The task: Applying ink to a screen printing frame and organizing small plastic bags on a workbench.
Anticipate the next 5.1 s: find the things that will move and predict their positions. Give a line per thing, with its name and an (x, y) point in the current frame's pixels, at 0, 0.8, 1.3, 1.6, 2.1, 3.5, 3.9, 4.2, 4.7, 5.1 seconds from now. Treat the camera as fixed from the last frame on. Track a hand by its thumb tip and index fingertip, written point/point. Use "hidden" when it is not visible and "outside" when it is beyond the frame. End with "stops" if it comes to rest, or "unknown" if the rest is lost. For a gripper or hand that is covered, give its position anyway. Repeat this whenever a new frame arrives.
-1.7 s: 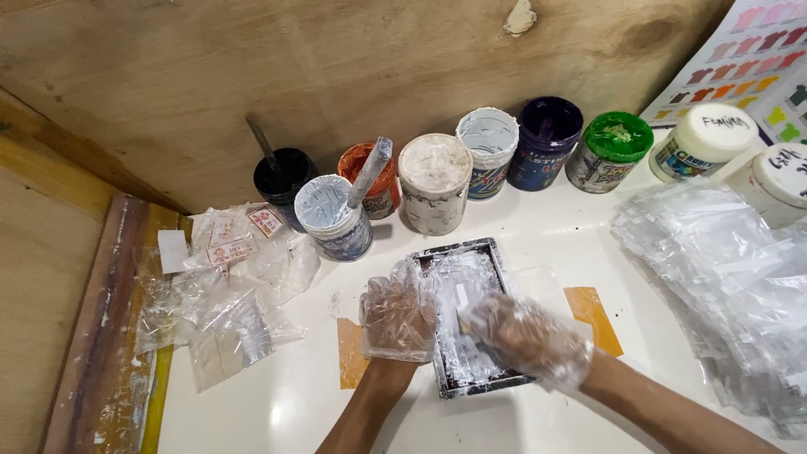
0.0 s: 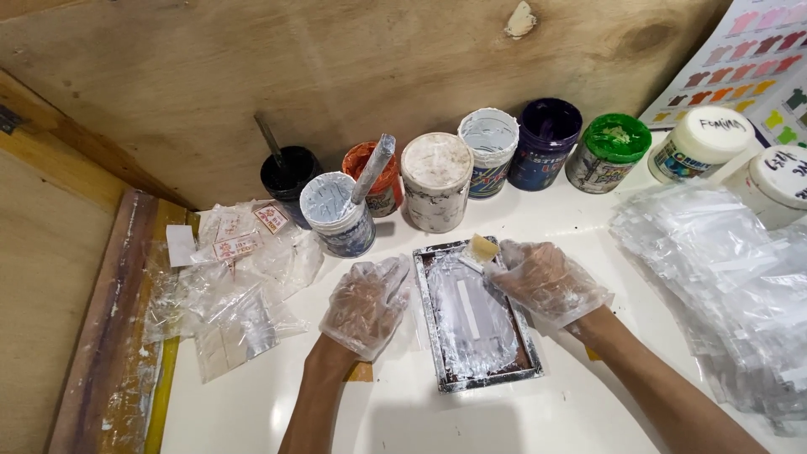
small ink-stained screen printing frame: (477, 315) (477, 314) (480, 313) (481, 308) (521, 281) (529, 292) (520, 304) stops
small wooden-handled squeegee: (479, 252) (480, 251) (482, 250) (486, 246) (524, 219) (537, 227) (525, 239) stops
clear plastic bag strip with white stripes: (414, 315) (415, 316) (415, 316) (417, 317) (434, 314) (446, 310) stops
left hand: (405, 296)/(403, 275) (413, 314)/(409, 269) (417, 313)/(412, 270) (417, 311)/(415, 272) (411, 311)/(413, 270) (423, 297)/(419, 262) (495, 361)/(458, 270) (498, 367)/(463, 279) stops
right hand: (484, 266)/(507, 256) (501, 262)/(513, 289) (494, 279)/(511, 286) (489, 270)/(512, 273) (529, 239)/(543, 225) (553, 247)/(565, 258) (535, 262)/(553, 269) stops

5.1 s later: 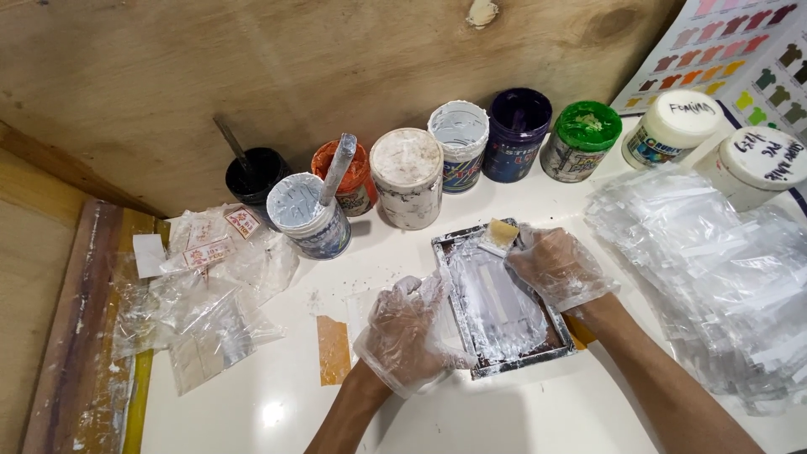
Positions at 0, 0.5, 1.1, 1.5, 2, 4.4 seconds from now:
small wooden-handled squeegee: (499, 237) (501, 237) (501, 237) (501, 237) (501, 237) (473, 272)
left hand: (471, 364)/(439, 276) (470, 365)/(439, 278) (471, 299)/(471, 278) (494, 287)/(497, 274) (432, 248)/(429, 256) (481, 342)/(452, 242)
right hand: (515, 256)/(526, 258) (515, 256)/(523, 234) (554, 188)/(537, 192) (548, 166)/(546, 124) (516, 188)/(513, 197) (510, 265)/(498, 270)

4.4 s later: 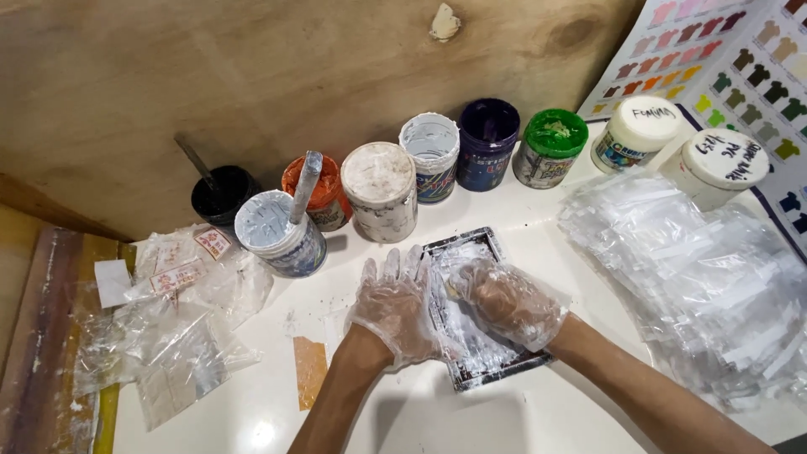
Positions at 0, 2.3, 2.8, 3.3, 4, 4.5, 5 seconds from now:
small wooden-handled squeegee: (454, 288) (470, 302) (496, 359) (491, 359) (465, 262) (465, 255) (470, 256)
left hand: (463, 360)/(431, 259) (398, 288)/(413, 269) (460, 364)/(431, 267) (465, 369)/(429, 267) (463, 368)/(433, 270) (454, 357)/(426, 264) (409, 350)/(407, 272)
right hand: (490, 278)/(478, 284) (509, 297)/(493, 298) (523, 342)/(502, 346) (534, 343)/(508, 338) (473, 266)/(468, 265) (470, 242)/(482, 217) (511, 256)/(512, 263)

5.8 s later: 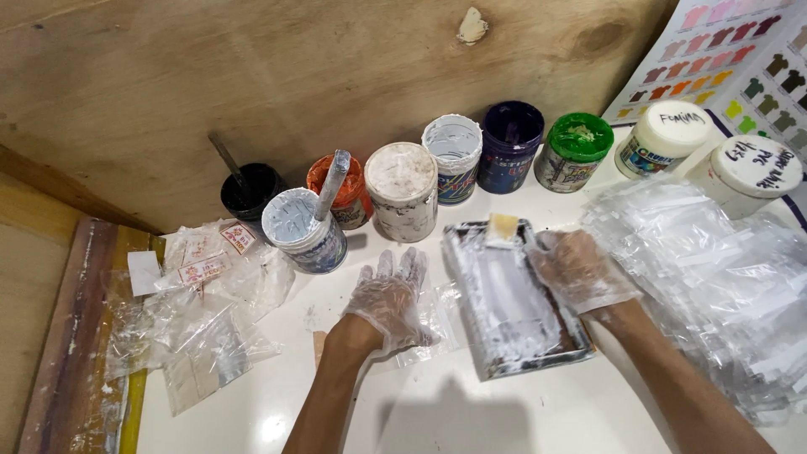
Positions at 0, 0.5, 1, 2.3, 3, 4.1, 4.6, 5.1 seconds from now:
small ink-stained screen printing frame: (516, 298) (556, 271) (556, 265) (478, 441) (477, 408) stops
small wooden-handled squeegee: (502, 231) (546, 205) (550, 198) (402, 444) (404, 433) stops
clear plastic bag strip with white stripes: (435, 323) (441, 320) (436, 319) (442, 322) (455, 323) (455, 323) (459, 319) (450, 321)
left hand: (433, 332)/(424, 263) (431, 345)/(420, 257) (431, 337)/(426, 263) (350, 339)/(353, 301) (446, 291)/(444, 297) (422, 312)/(411, 292) (421, 310)/(415, 291) (419, 308)/(417, 300)
right hand: (533, 256)/(551, 265) (578, 226)/(585, 241) (581, 225)/(593, 243) (424, 400)/(422, 393) (480, 208)/(471, 170) (484, 182)/(483, 179) (474, 191)/(475, 192) (472, 186)/(467, 194)

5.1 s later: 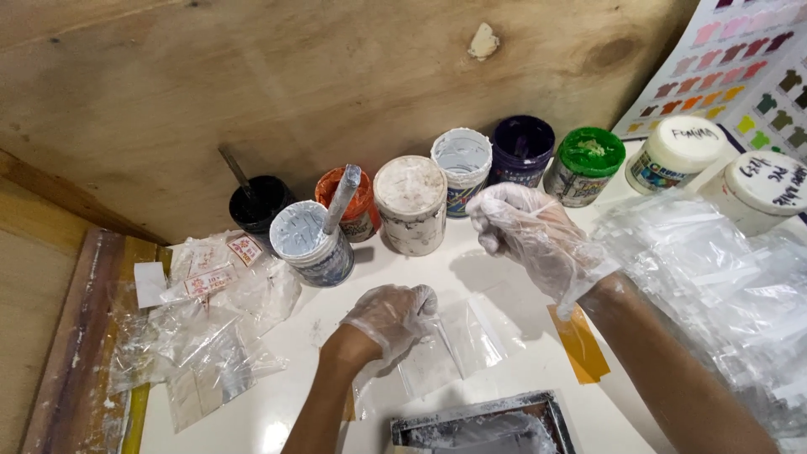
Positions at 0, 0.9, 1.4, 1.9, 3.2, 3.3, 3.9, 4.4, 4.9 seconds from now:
clear plastic bag strip with white stripes: (458, 340) (473, 251) (478, 260) (481, 255) (501, 254) (500, 254) (512, 236) (644, 244) (726, 279)
left hand: (426, 327)/(424, 318) (441, 277)/(428, 215) (442, 275)/(435, 222) (438, 279)/(446, 248) (460, 307)/(442, 323) (463, 306)/(445, 320) (477, 305)/(475, 306) (567, 299)/(601, 276) (707, 331)/(694, 330)
right hand: (481, 204)/(476, 211) (549, 163)/(523, 186) (505, 166)/(486, 165) (496, 174)/(503, 169) (506, 159)/(519, 159) (506, 160)/(521, 161) (528, 154)/(522, 171) (653, 112)/(655, 130) (694, 167)/(693, 162)

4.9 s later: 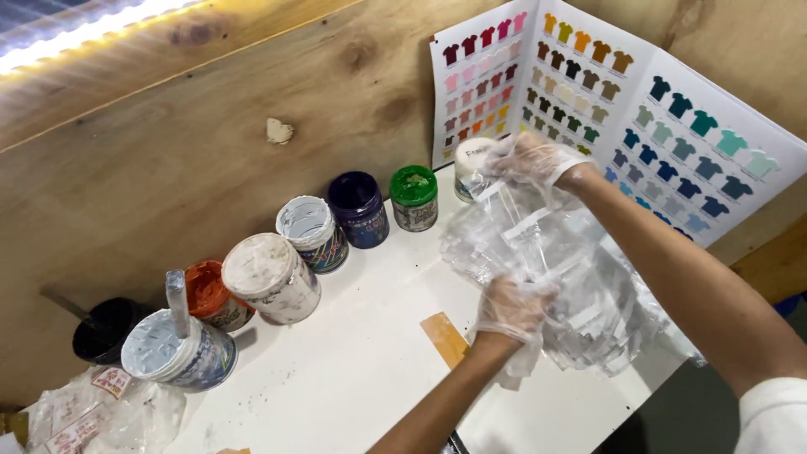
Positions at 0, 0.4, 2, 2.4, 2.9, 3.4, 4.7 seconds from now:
clear plastic bag strip with white stripes: (536, 246) (538, 255) (557, 271) hidden hidden hidden hidden
left hand: (539, 291)/(532, 293) (569, 305)/(551, 316) (492, 231)/(473, 209) (469, 225)/(446, 210) (319, 300)/(313, 291) (233, 339)/(244, 337) outside
right hand: (489, 166)/(490, 161) (484, 207)/(499, 187) (519, 209)/(514, 200) (449, 141)/(437, 163) (350, 207)/(328, 236) (199, 321)/(193, 324) (151, 388)/(156, 373)

